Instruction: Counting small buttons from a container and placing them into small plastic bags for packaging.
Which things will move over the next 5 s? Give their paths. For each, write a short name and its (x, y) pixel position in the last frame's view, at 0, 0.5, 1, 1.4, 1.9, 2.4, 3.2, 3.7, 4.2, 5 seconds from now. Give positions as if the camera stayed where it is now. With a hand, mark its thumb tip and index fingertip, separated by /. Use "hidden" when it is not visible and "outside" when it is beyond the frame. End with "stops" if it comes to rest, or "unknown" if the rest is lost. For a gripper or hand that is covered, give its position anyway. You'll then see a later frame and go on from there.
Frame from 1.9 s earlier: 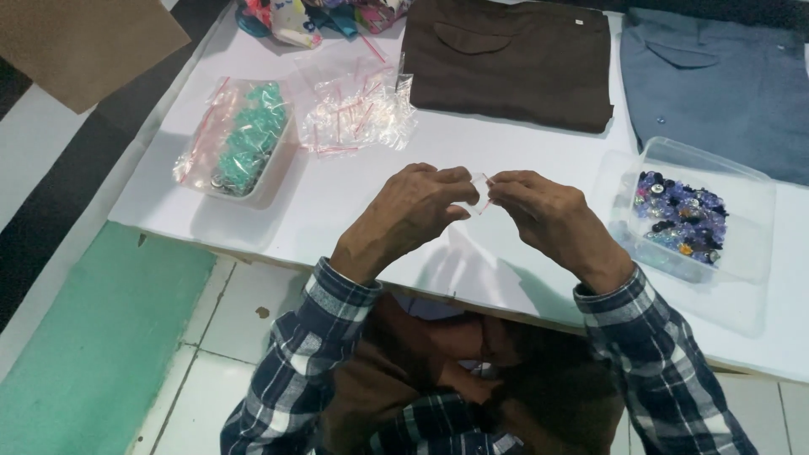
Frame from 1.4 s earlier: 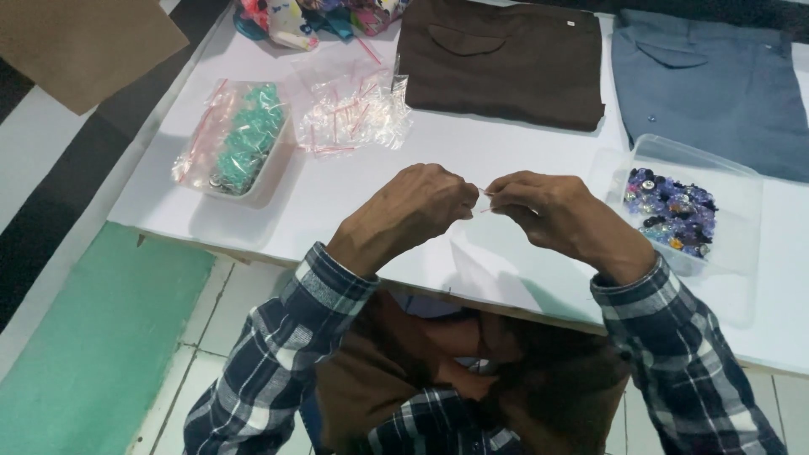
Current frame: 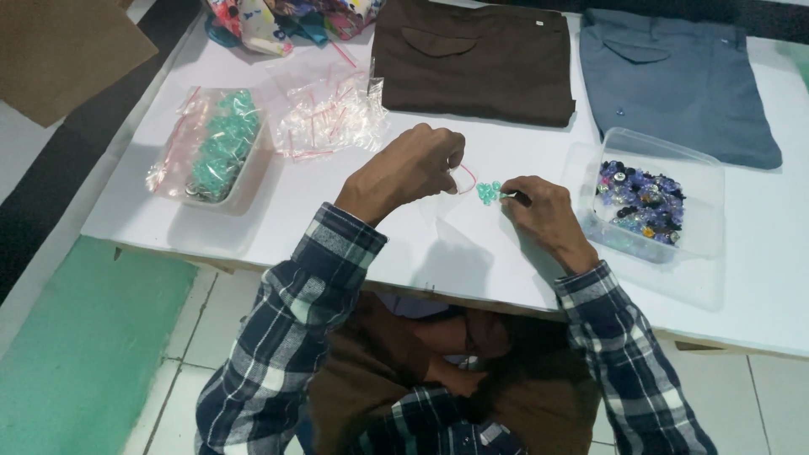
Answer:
small clear zip bag with red seal: (455, 187) (460, 187) (447, 185) (457, 187) (462, 188) (454, 187) (455, 185) (446, 182) (448, 180) (450, 171)
first bunch of teal buttons: (501, 193) (468, 174) (435, 210) (443, 210) (449, 210) hidden hidden hidden hidden hidden
second bunch of teal buttons: (490, 188) (488, 190) (485, 192) (506, 190) (484, 170) (443, 204) hidden hidden hidden hidden
third bunch of teal buttons: (484, 195) (484, 195) (484, 195) (484, 195) (484, 195) (484, 195) (469, 161) (435, 199) (437, 198) (445, 193)
left hand: (447, 188)/(453, 167) (454, 189)/(459, 171) (443, 182)/(445, 164) (455, 185)/(457, 167) (460, 184)/(463, 169) (449, 183)/(454, 167) (448, 178)/(453, 161) (449, 176)/(450, 163) (442, 174)/(450, 160) (443, 176)/(448, 132)
right hand: (505, 199)/(503, 185) (474, 180)/(468, 164) (493, 198)/(486, 189) (506, 195)/(505, 183) (487, 175)/(481, 162) (497, 179)/(492, 167) (473, 166)/(472, 150) (454, 167)/(453, 149) (463, 167)/(461, 152) (464, 145)/(456, 130)

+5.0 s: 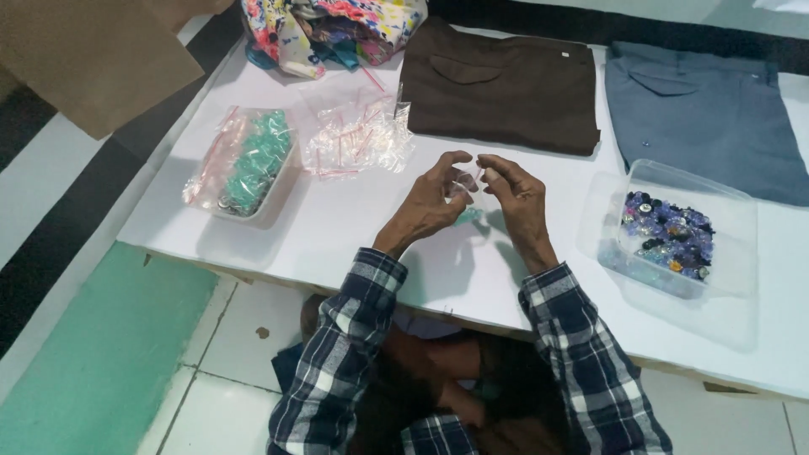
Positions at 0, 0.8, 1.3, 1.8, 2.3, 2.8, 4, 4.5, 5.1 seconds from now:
small clear zip bag with red seal: (473, 195) (450, 200) (395, 201) (201, 153) (202, 159) (213, 157) (217, 154) (264, 151) hidden
third bunch of teal buttons: (468, 216) (454, 212) (419, 208) hidden hidden hidden hidden hidden hidden
left hand: (466, 200)/(473, 157) (464, 187)/(469, 183) (416, 172)/(420, 170) (206, 146)/(188, 137) (209, 155)/(201, 150) (206, 151)/(201, 137) (191, 143)/(186, 140) (376, 167)/(375, 168) (630, 247)/(644, 243)
right hand: (488, 170)/(480, 156) (471, 179)/(472, 175) (430, 215)/(431, 182) (249, 152)/(260, 142) (234, 161)/(221, 133) (238, 186)/(229, 156) (245, 181)/(242, 145) (498, 162)/(495, 148) (670, 271)/(645, 270)

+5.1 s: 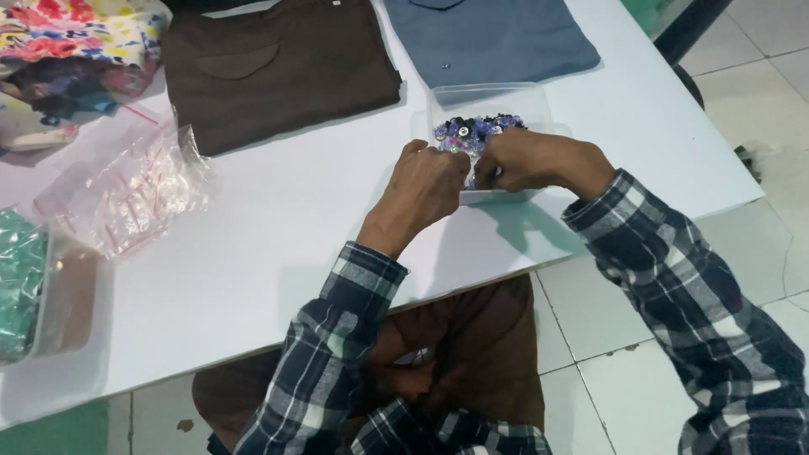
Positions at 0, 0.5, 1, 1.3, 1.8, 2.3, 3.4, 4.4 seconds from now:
pair of teal buttons: hidden hidden hidden hidden hidden hidden (405, 116) (329, 188)
left hand: (455, 180)/(467, 169) (447, 185)/(463, 178) (434, 166)/(452, 156) (442, 165)/(460, 149) (445, 157)/(451, 162) (453, 147)/(468, 136) (406, 124)/(408, 108) (329, 190)/(331, 182)
right hand: (494, 187)/(477, 195) (486, 189)/(472, 189) (455, 185)/(446, 181) (477, 149)/(464, 144) (487, 161)/(481, 158) (490, 145)/(479, 142) (412, 123)/(395, 112) (338, 189)/(334, 182)

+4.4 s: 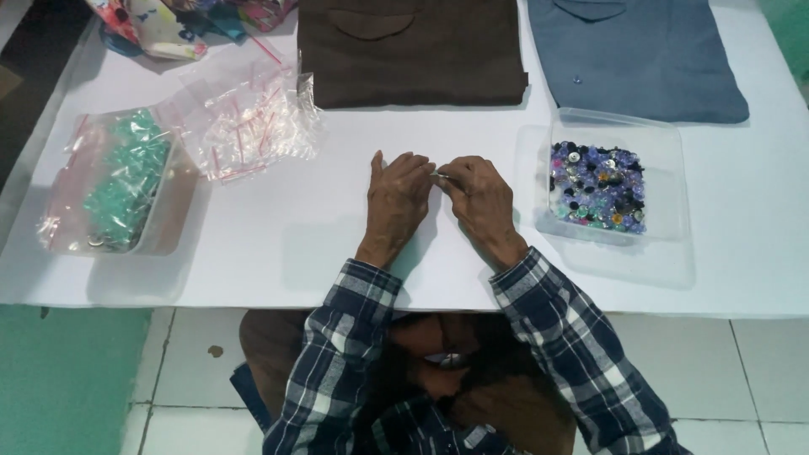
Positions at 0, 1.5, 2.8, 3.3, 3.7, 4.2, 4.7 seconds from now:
left hand: (431, 178)/(436, 170) (595, 193)/(596, 192) (586, 178)/(596, 169) (585, 166)/(603, 151) (599, 157)/(609, 150) (612, 174)/(616, 164) (607, 154)/(611, 136)
right hand: (442, 179)/(441, 171) (629, 191)/(624, 182) (566, 212)/(567, 203) (594, 206)/(576, 202) (630, 167)/(620, 160) (618, 168)/(611, 163) (623, 201)/(608, 186)

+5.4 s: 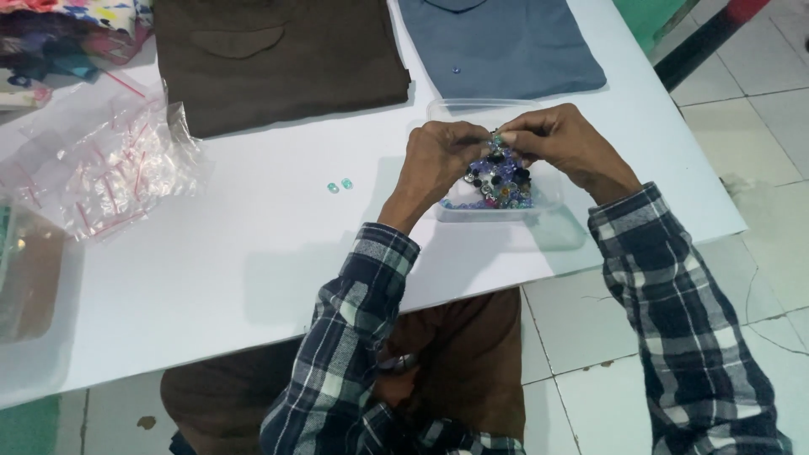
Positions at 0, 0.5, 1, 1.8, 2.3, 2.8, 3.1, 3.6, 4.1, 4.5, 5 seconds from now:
three teal buttons: (494, 139) (492, 143) (497, 139) (490, 143) (477, 133) (342, 185) (340, 194) (338, 199) (347, 205) stops
left hand: (484, 151)/(493, 135) (487, 154)/(496, 136) (493, 154)/(497, 139) (485, 160)/(491, 138) (472, 147)/(479, 127) (331, 196)/(331, 181) (330, 202)/(330, 192) (337, 204)/(326, 186) (456, 188)/(474, 183) (441, 174)/(469, 166) (445, 163)/(463, 151)
right hand: (502, 141)/(493, 134) (498, 142)/(489, 141) (500, 135)/(491, 135) (498, 137)/(487, 142) (482, 131)/(473, 130) (344, 190)/(339, 182) (347, 198)/(340, 193) (346, 207)/(341, 189) (516, 205)/(489, 215) (504, 169)/(470, 162) (463, 184)/(456, 182)

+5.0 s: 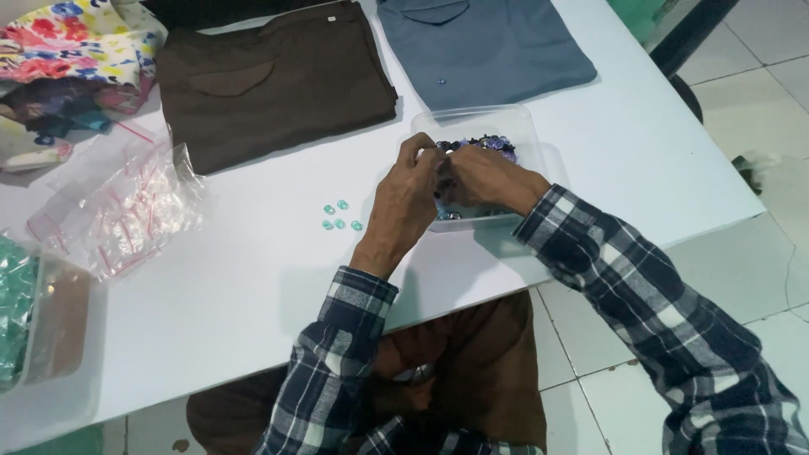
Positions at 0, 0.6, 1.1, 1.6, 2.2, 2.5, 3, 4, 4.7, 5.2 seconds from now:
small teal button: hidden hidden hidden hidden hidden hidden hidden (486, 168) (452, 125) (333, 247)
left hand: (429, 176)/(444, 162) (431, 184)/(444, 163) (430, 186)/(445, 161) (424, 188)/(449, 157) (440, 185)/(457, 177) (457, 184)/(462, 183) (456, 185)/(457, 182) (464, 171)/(477, 166) (452, 134)/(457, 127) (333, 254)/(336, 248)
right hand: (453, 193)/(446, 191) (443, 176)/(435, 175) (443, 181)/(434, 174) (463, 174)/(449, 150) (486, 190)/(470, 181) (481, 174)/(475, 168) (478, 190)/(476, 184) (495, 168)/(488, 155) (455, 124)/(450, 125) (343, 250)/(333, 241)

